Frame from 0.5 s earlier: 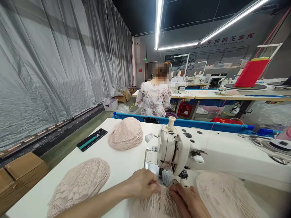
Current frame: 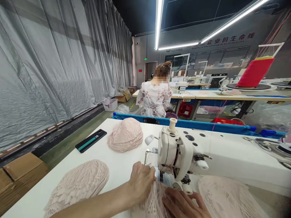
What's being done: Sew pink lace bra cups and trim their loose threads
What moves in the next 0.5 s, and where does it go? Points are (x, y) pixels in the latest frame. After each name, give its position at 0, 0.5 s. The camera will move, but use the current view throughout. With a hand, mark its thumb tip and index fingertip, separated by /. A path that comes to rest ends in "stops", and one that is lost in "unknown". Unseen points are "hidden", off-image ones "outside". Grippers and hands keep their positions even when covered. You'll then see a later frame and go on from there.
pink lace bra cup: (154, 203) (159, 200)
left hand: (153, 177)/(151, 180) (159, 182)/(156, 179)

